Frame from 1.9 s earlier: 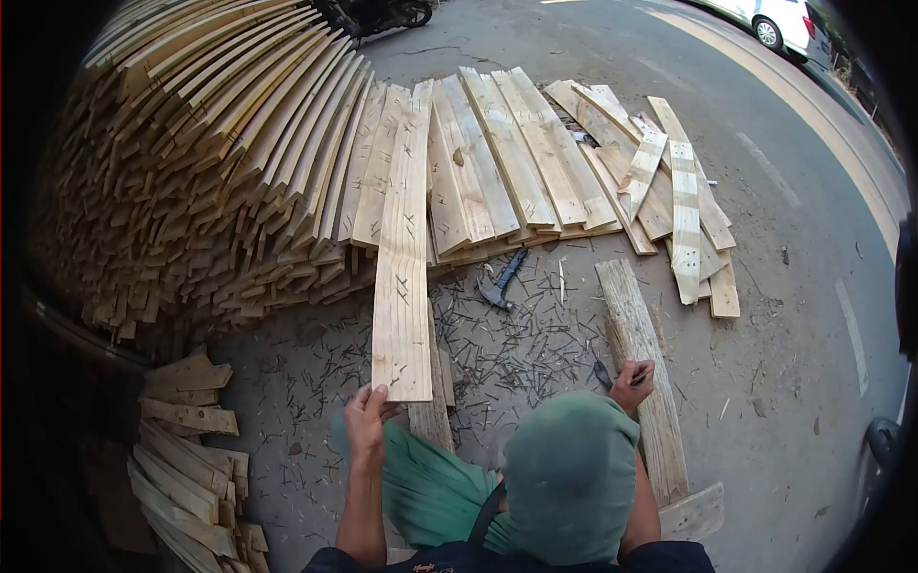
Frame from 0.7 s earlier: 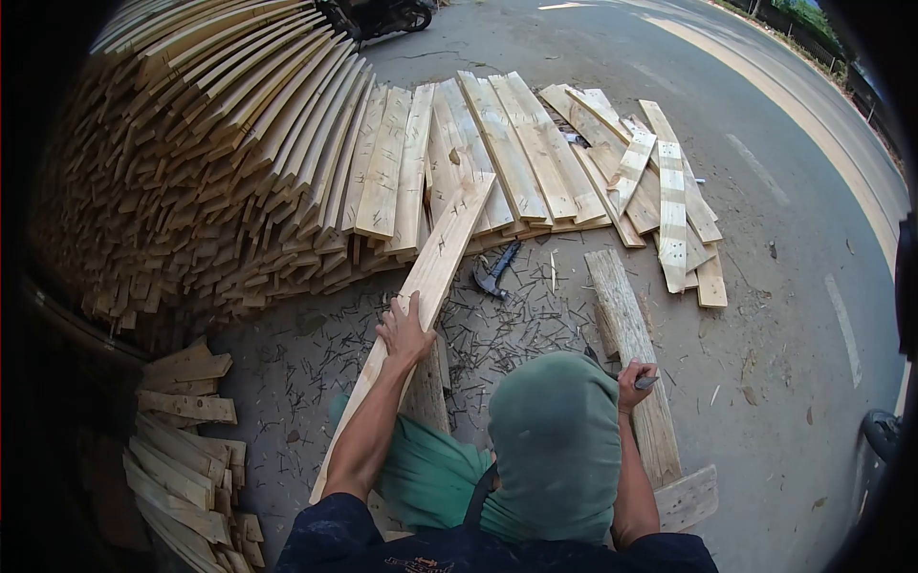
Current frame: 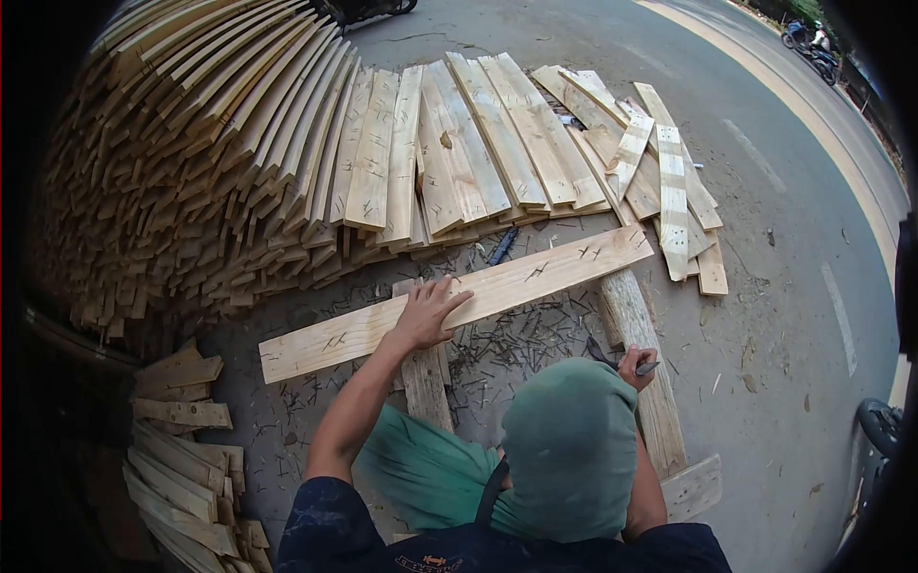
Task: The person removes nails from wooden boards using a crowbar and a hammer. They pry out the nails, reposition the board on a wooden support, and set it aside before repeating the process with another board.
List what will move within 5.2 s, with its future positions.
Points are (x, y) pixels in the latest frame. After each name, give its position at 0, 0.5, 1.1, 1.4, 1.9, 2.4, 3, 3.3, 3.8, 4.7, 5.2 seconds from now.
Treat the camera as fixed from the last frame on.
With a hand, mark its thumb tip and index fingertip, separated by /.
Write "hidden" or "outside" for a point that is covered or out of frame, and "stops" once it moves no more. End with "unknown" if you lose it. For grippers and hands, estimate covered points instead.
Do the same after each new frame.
pale wooden plank with nails: (456, 301) (481, 300) (474, 305) (462, 308) (451, 312) (449, 316) (448, 324) (448, 323) (446, 326) (482, 317) (511, 326)
black steel crowbar: (631, 370) (600, 357) (601, 311) (510, 332) (521, 301) (513, 328) (516, 308) (515, 298) (528, 330) (617, 320) (713, 276)
left hand: (451, 335)/(468, 292) (461, 346)/(467, 301) (457, 339)/(430, 292) (450, 340)/(419, 294) (449, 342)/(420, 298) (447, 340)/(419, 297) (450, 351)/(423, 309) (448, 344)/(420, 302) (429, 366)/(401, 315) (491, 342)/(477, 292) (500, 359)/(490, 307)
right hand: (634, 346)/(635, 359) (589, 360)/(596, 373) (590, 333)/(595, 334) (523, 348)/(531, 342) (516, 325)/(529, 326) (520, 334)/(535, 337) (504, 322)/(521, 322) (517, 317)/(534, 317) (532, 346)/(548, 354) (613, 343)/(614, 360) (709, 292)/(710, 307)

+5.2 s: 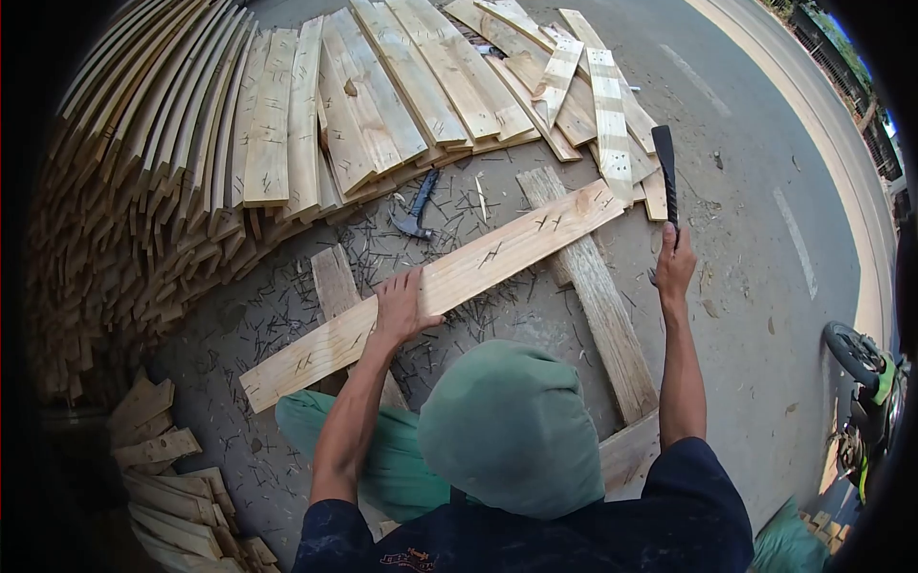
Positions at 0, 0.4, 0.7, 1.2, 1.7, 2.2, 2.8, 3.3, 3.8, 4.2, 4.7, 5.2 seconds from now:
pale wooden plank with nails: (445, 284) (459, 276) (463, 277) (461, 278) (465, 273) (461, 276) (430, 287) hidden (182, 268) (448, 281) (457, 284) (459, 281)
black steel crowbar: (671, 208) (652, 226) (633, 238) (650, 219) (692, 208) (669, 238) (665, 317) (663, 343) (640, 340) (671, 346) (696, 269) (683, 268)
left hand: (439, 322)/(417, 267) (454, 307)/(434, 251) (458, 310)/(438, 254) (454, 312)/(437, 256) (456, 309)/(438, 255) (458, 310)/(440, 255) (494, 296)/(483, 234) unknown
right hand: (668, 226)/(669, 241) (653, 223)/(657, 238) (642, 235)/(650, 249) (651, 219)/(650, 236) (672, 223)/(667, 237) (658, 253)/(659, 268) (661, 328)/(654, 340) (653, 358)/(642, 366) (636, 353)/(626, 364) (664, 357)/(656, 371) (684, 283)/(679, 299) (661, 268)/(657, 280)

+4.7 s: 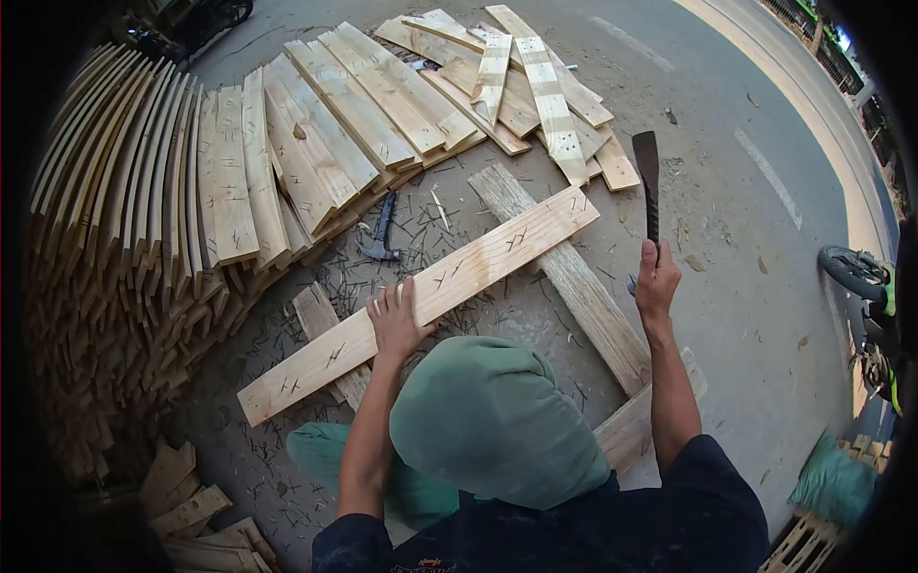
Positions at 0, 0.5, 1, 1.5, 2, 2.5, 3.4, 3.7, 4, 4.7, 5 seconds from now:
pale wooden plank with nails: (427, 295) (429, 293) (430, 292) (433, 291) (427, 290) (421, 295) (397, 309) (401, 311) (400, 313) stops
black steel crowbar: (653, 226) (646, 229) (628, 249) (623, 223) (627, 255) (627, 259) (560, 288) (536, 298) (504, 312) (522, 310) (509, 293)
left hand: (434, 327)/(409, 279) (434, 327)/(410, 279) (432, 326)/(407, 278) (435, 325)/(411, 277) (433, 324)/(408, 278) (434, 325)/(408, 281) (391, 352)/(365, 306) (394, 352)/(367, 305) (400, 350)/(363, 306) (437, 301)/(429, 276) (436, 285)/(433, 276)
right hand: (643, 244)/(644, 261) (622, 235)/(624, 247) (633, 243)/(640, 257) (634, 233)/(645, 240) (627, 252)/(639, 259) (628, 266)/(637, 281) (551, 347)/(561, 357) (535, 345)/(548, 355) (516, 338)/(533, 346) (514, 318)/(535, 324) (504, 308)/(525, 312)

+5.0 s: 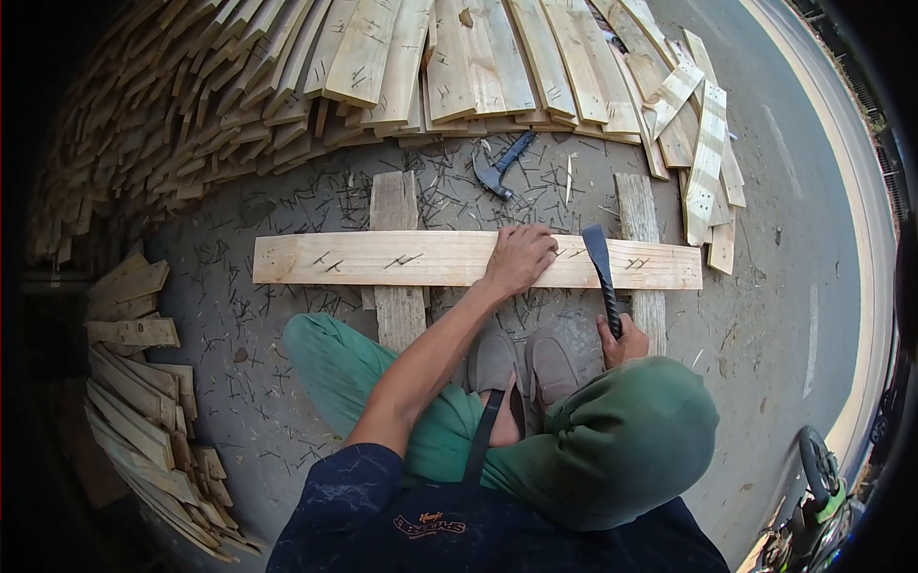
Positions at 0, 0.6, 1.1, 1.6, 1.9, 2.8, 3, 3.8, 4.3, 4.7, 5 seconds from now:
black steel crowbar: (611, 308) (569, 265) (454, 289) (484, 313) (496, 301) (476, 325) (489, 330) (476, 356) (456, 313) stops
claw hammer with blue-black handle: (503, 163) (503, 163) (503, 163) (503, 163) (505, 163) hidden hidden hidden (544, 235) (513, 183) (464, 235)
left hand: (552, 258)/(553, 247) (526, 311)/(517, 275) (474, 296)/(475, 258) (486, 326)/(489, 296) (481, 333)/(492, 323) (473, 332)/(484, 310) (496, 337)/(501, 329) (470, 330)/(487, 340) (452, 298)/(471, 308) stops
right hand: (600, 319)/(612, 334) (554, 285)/(565, 299) (474, 298)/(473, 274) (518, 174)/(511, 156) (504, 170)/(497, 159) (623, 330)/(636, 328) (624, 371)/(634, 369) (645, 349)/(652, 343) (538, 252)/(546, 240) (492, 195)/(499, 195) (460, 250)/(471, 250)

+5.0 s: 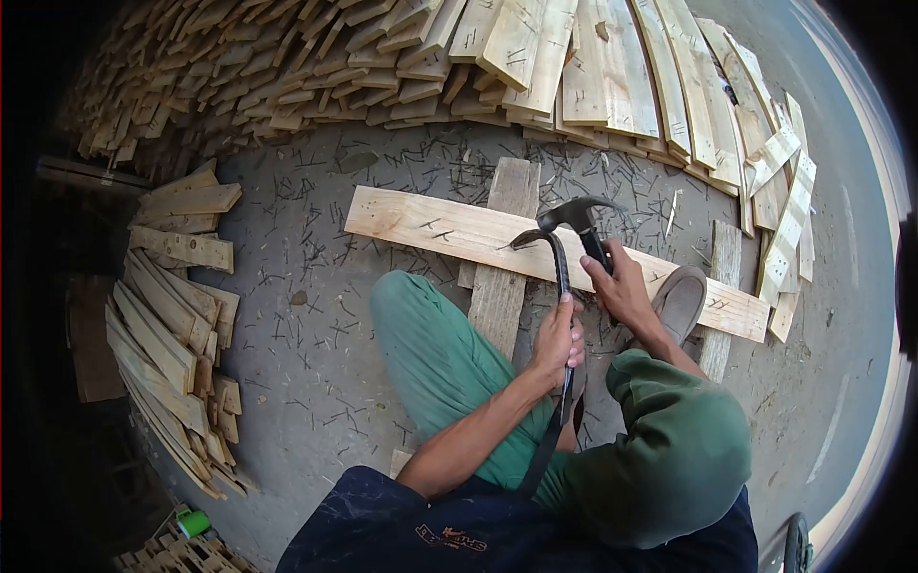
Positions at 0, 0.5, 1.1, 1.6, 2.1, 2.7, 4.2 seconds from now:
black steel crowbar: (565, 308) (564, 308) (570, 299) (560, 284) (562, 246) (523, 209) (536, 207)
claw hammer with blue-black handle: (591, 241) (630, 247) (636, 271) (633, 258) hidden hidden (617, 196)
left hand: (565, 293)/(581, 308) (560, 293)/(578, 310) (552, 267)/(577, 275) (538, 250)/(561, 256) (541, 222)/(572, 216) (379, 250)/(365, 245) (407, 250)/(397, 252)
right hand: (593, 254)/(598, 256) (612, 268)/(627, 264) (616, 283)/(634, 281) (617, 275)/(640, 247) (586, 308)/(557, 264) (493, 159)/(536, 193) (492, 149)/(527, 183)

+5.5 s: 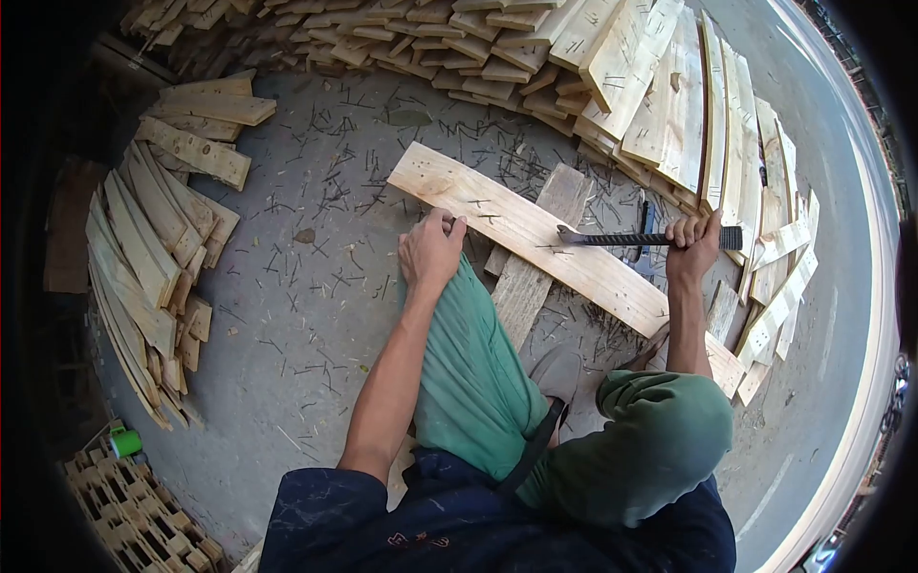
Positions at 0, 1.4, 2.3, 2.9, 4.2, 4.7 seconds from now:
black steel crowbar: (645, 239) (621, 353) (553, 290) (536, 276) (550, 186) (531, 252)
claw hammer with blue-black handle: (645, 229) (645, 229) (679, 236) (604, 213) (605, 272) (605, 271)
left hand: (460, 224)/(447, 223) (644, 317)/(656, 340) (561, 259)/(574, 267) (539, 250)/(553, 258) (540, 167)/(556, 175) (536, 219)/(550, 229)
right hand: (722, 211)/(704, 236) (691, 326)/(682, 299) (676, 242)/(689, 232) (601, 223)/(606, 237) (597, 288)/(604, 295) (595, 288)/(604, 295)

